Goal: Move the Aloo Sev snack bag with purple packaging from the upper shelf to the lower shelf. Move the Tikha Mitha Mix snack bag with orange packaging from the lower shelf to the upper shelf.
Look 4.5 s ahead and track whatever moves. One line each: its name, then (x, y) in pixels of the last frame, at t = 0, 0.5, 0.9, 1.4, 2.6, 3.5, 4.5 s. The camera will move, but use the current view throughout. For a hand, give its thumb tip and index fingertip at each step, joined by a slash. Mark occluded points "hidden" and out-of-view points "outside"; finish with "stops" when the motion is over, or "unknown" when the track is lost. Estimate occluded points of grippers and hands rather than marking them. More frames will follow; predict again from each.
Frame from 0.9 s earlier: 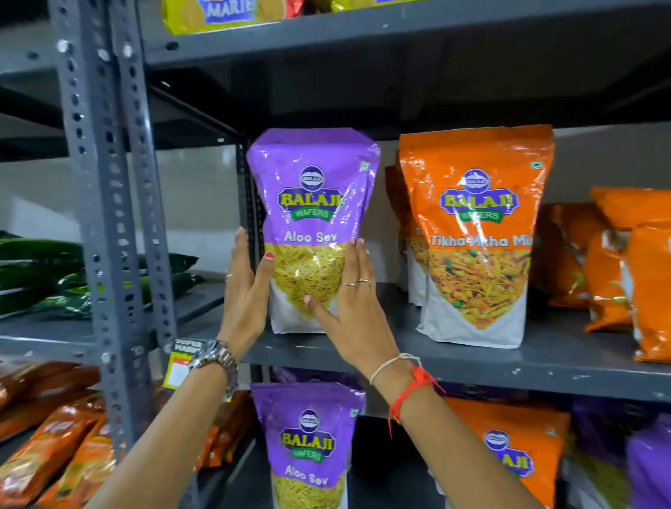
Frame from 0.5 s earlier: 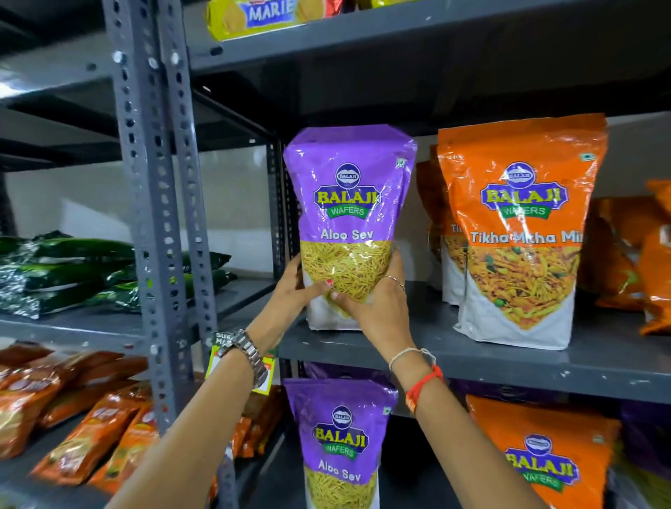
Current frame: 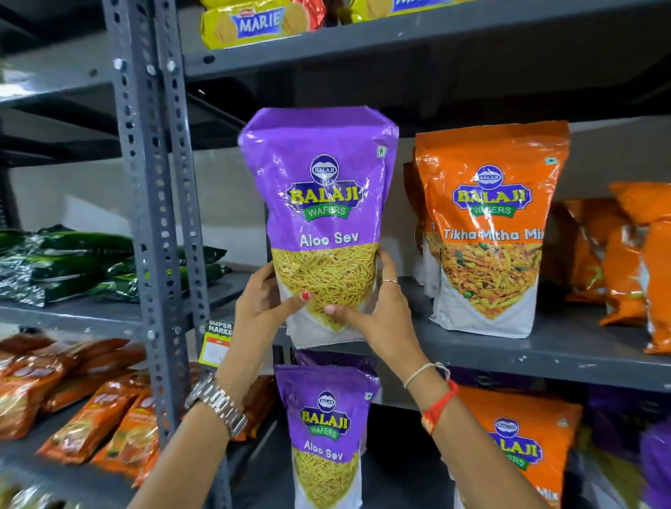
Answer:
purple Aloo Sev snack bag: (323, 226) (303, 360) (352, 473) (393, 454) stops
orange Tikha Mitha Mix snack bag: (519, 453) (519, 453) (519, 453) (519, 453) (505, 482) (359, 235) (325, 231)
left hand: (308, 299)/(290, 264) (309, 478)/(286, 428) outside outside/(373, 507) outside/(468, 508) (331, 299)/(333, 293) (299, 261)/(299, 262)
right hand: (320, 307)/(365, 243) (327, 480)/(360, 386) outside/(396, 490) outside/(420, 469) outside (383, 317)/(403, 312) (332, 272)/(352, 274)

